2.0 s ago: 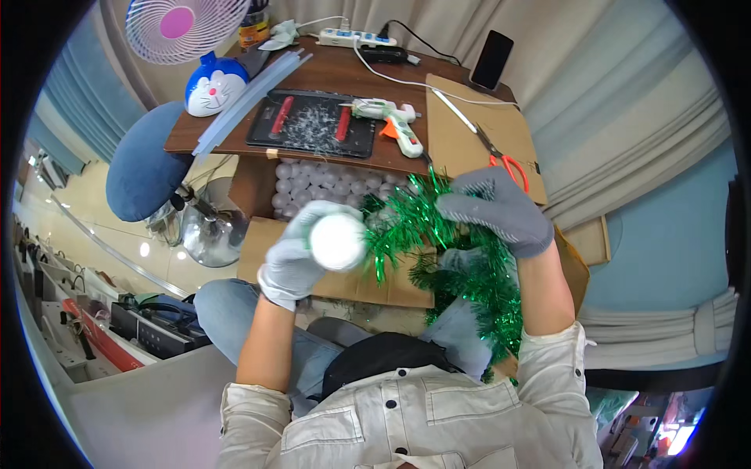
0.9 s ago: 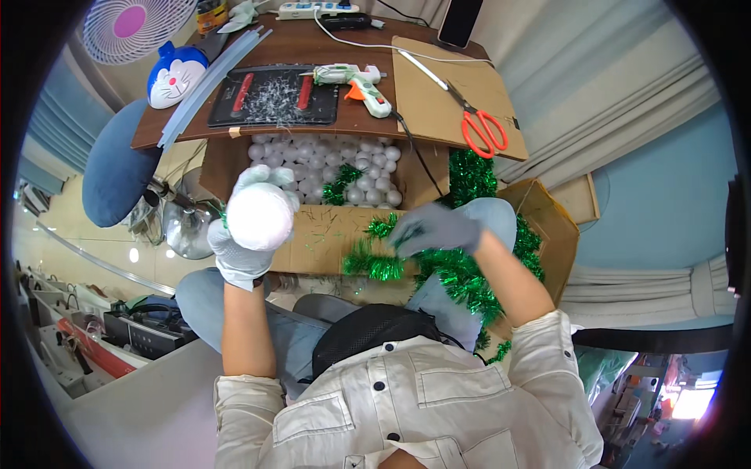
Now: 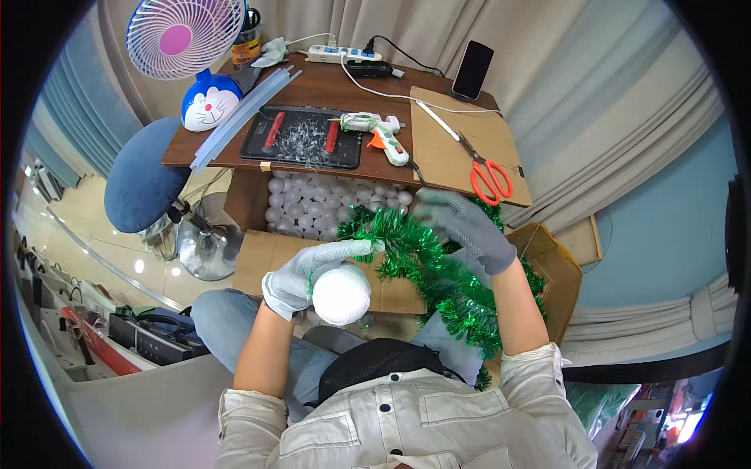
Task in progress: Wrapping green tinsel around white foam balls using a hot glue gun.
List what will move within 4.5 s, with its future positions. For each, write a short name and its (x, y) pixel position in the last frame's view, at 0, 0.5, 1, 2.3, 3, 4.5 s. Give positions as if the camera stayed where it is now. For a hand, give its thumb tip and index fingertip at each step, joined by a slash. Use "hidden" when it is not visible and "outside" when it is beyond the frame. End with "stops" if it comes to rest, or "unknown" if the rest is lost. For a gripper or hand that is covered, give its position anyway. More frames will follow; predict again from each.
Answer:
large white foam ball: (341, 294) (344, 272) (354, 258) (350, 252) (343, 242) (323, 232)
long green tinsel garland: (420, 252) (434, 231) (406, 253) (442, 306) (382, 253) (376, 224)
left hand: (312, 301)/(366, 248) (312, 272)/(358, 228) (328, 250)/(356, 230) (361, 274)/(357, 233) (336, 251)/(336, 226) (307, 231)/(329, 212)
right hand: (439, 219)/(426, 201) (436, 219)/(431, 219) (398, 258)/(403, 251) (364, 257)/(374, 234) (376, 257)/(375, 234) (388, 249)/(386, 199)

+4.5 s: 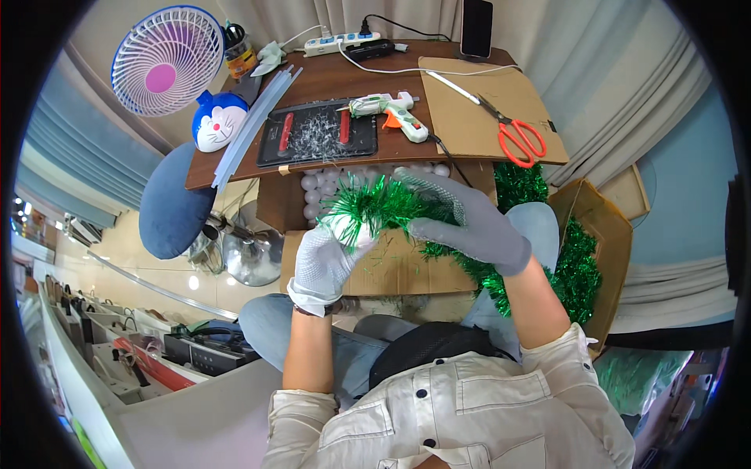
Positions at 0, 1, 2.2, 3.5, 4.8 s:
large white foam ball: (350, 226) (295, 196) (372, 229) (344, 281) (337, 280)
long green tinsel garland: (401, 209) (370, 212) (386, 196) (400, 234) (380, 264)
left hand: (332, 228)/(354, 204) (306, 208)/(278, 198) (381, 256)/(357, 209) (325, 276)/(327, 238) (317, 263)/(330, 228)
right hand: (416, 235)/(406, 182) (416, 278)/(424, 242) (351, 121)/(368, 110) (457, 277)/(419, 168) (420, 268)/(411, 247)

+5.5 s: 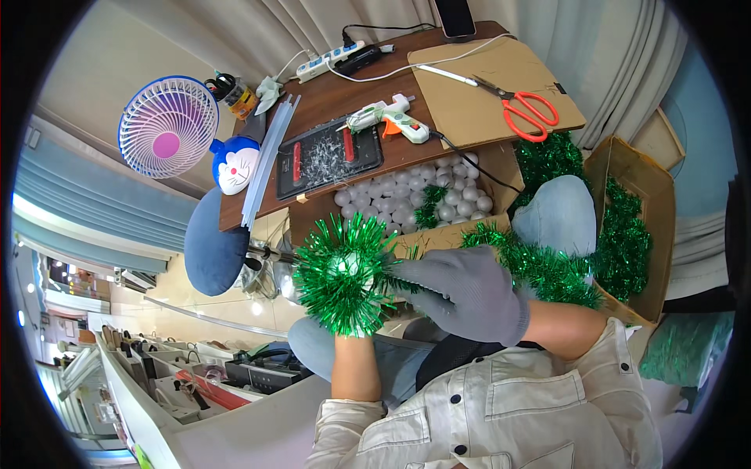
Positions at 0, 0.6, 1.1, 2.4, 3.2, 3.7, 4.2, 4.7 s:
large white foam ball: (349, 272) (335, 226) (344, 218) (396, 240) (381, 241) (380, 238) (395, 243) (415, 239)
long green tinsel garland: (387, 276) (389, 230) (382, 255) (422, 233) (417, 240) (424, 251) (458, 266) (467, 283)
left hand: (329, 269)/(342, 237) (314, 252)/(326, 221) (329, 248)/(332, 224) (387, 243)/(390, 226) (401, 246)/(392, 217) (402, 253)/(362, 219) (413, 255)/(369, 222) (418, 258)/(365, 260)
right hand: (412, 295)/(396, 268) (417, 263)/(421, 228) (403, 276)/(403, 253) (357, 217)/(334, 209) (390, 214)/(366, 190) (455, 254)/(425, 235) (460, 254)/(452, 171) (417, 250)/(419, 169)

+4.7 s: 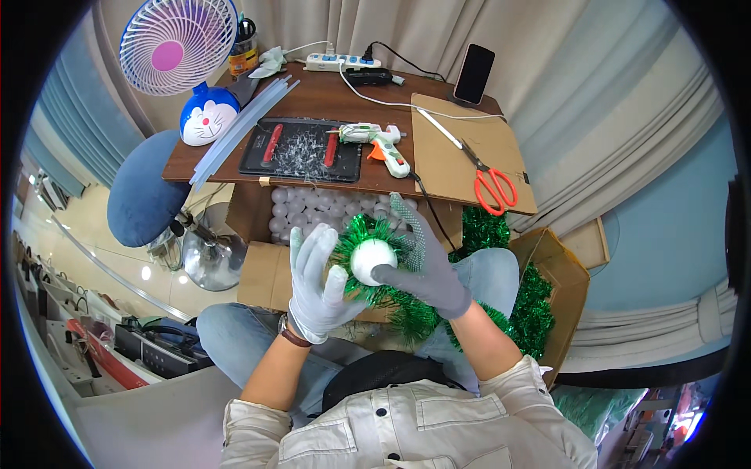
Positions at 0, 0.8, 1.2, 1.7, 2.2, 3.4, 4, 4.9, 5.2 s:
large white foam ball: (373, 261) (375, 244) (354, 243) (344, 248) (336, 246) (338, 241) (332, 242) (315, 226) (270, 211)
long green tinsel garland: (411, 314) (395, 292) (381, 286) (365, 265) (360, 277) (356, 265) (356, 261) (365, 256) (417, 273)
left hand: (366, 280)/(343, 267) (329, 260)/(331, 220) (348, 268)/(326, 214) (314, 257)/(332, 221) (329, 258)/(329, 227) (315, 242)/(334, 224) (318, 254)/(324, 226) (295, 231)/(311, 218) (251, 218)/(264, 204)
right hand: (375, 273)/(396, 201) (398, 239)/(381, 207) (383, 242)/(398, 198) (381, 257)/(374, 229) (369, 262)/(361, 235) (364, 259)/(372, 250) (367, 259)/(374, 241) (394, 288)/(376, 257) (526, 317)/(507, 267)

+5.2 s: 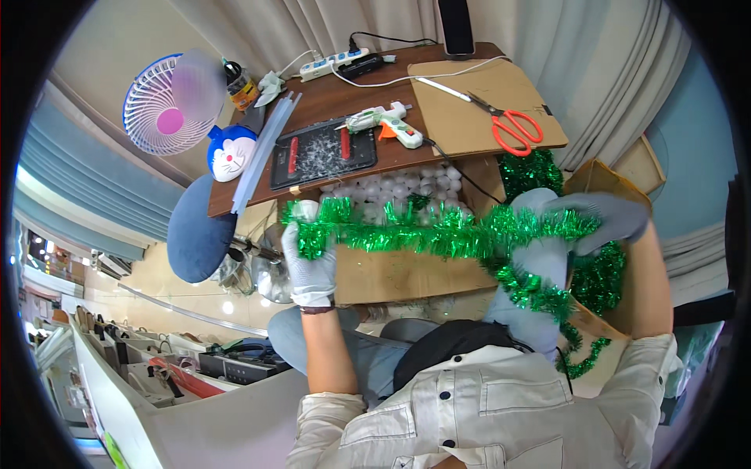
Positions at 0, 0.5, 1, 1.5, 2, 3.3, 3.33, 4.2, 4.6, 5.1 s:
large white foam ball: (305, 215) (270, 214) (312, 234) (320, 227) (337, 228) (329, 253) (329, 254) (369, 270) (372, 260) (375, 252)
long green tinsel garland: (452, 234) (542, 216) (432, 267) (405, 270) (394, 288) (387, 306) (387, 306) (411, 296) stops
white hot glue gun with orange trigger: (387, 120) (387, 120) (380, 119) (411, 121) (403, 265) (413, 273) (413, 273) (441, 241) (433, 250) (427, 262)
left hand: (290, 226)/(299, 211) (265, 232)/(266, 213) (286, 254)/(305, 216) (298, 253)/(320, 215) (316, 255)/(334, 217) (302, 263)/(320, 238) (302, 264)/(320, 239) (341, 290)/(348, 241) (359, 284)/(350, 233) (360, 276)/(359, 228)

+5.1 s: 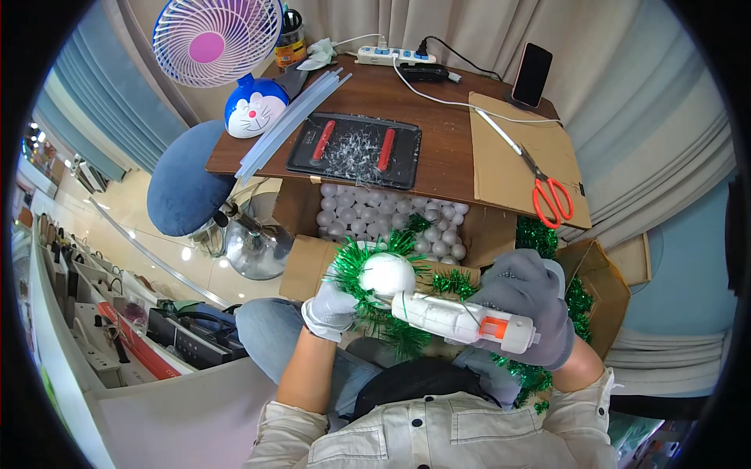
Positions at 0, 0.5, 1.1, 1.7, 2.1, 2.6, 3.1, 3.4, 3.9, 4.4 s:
large white foam ball: (387, 279) (377, 256) (370, 251) (366, 261) (371, 263) (371, 263) (356, 248) (340, 240) (338, 233) (334, 244)
long green tinsel garland: (408, 338) (423, 320) (418, 322) (419, 322) (415, 324) (413, 324) (425, 320) (415, 307) (396, 275) (383, 306)
white hot glue gun with orange trigger: (460, 321) (483, 283) (463, 300) (479, 289) (463, 294) (466, 291) (415, 156) (418, 163) stops
left hand: (367, 301)/(375, 246) (356, 273)/(360, 238) (346, 273)/(357, 234) (335, 277)/(355, 241) (353, 275)/(364, 240) (355, 281)/(361, 241) (334, 272)/(345, 236) (311, 265)/(333, 234) (321, 265)/(328, 226) (306, 264)/(323, 230)
right hand: (473, 328)/(477, 303) (482, 332)/(473, 293) (464, 322)/(483, 296) (472, 314)/(494, 287) (458, 318)/(486, 291) (463, 313)/(494, 288) (422, 177)/(427, 149) (450, 198)/(465, 134) (405, 338)/(414, 277) (401, 300)/(394, 294)

